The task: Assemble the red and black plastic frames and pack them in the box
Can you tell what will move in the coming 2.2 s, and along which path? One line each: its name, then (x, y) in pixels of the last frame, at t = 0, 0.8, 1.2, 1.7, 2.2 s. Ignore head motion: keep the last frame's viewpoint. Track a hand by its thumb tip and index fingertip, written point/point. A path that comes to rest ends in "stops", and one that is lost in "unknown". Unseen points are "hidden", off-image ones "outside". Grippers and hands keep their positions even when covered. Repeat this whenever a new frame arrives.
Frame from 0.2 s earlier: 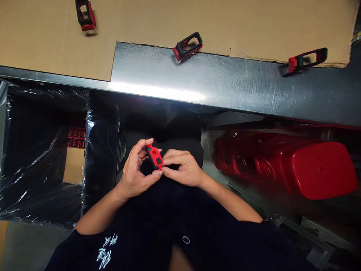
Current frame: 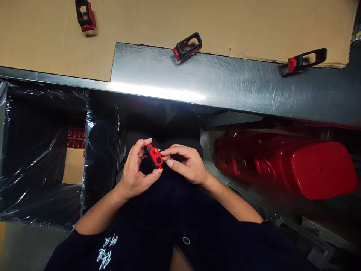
red and black plastic frame: (154, 156) (159, 164) (159, 165) (154, 161) (152, 163)
left hand: (159, 168)/(144, 140) (159, 168)/(145, 166) (166, 177)/(138, 156) (163, 173)/(142, 142) (161, 179)/(147, 156)
right hand: (165, 162)/(159, 157) (158, 171)/(155, 156) (163, 164)/(155, 159) (157, 161)/(153, 153) (166, 160)/(160, 146)

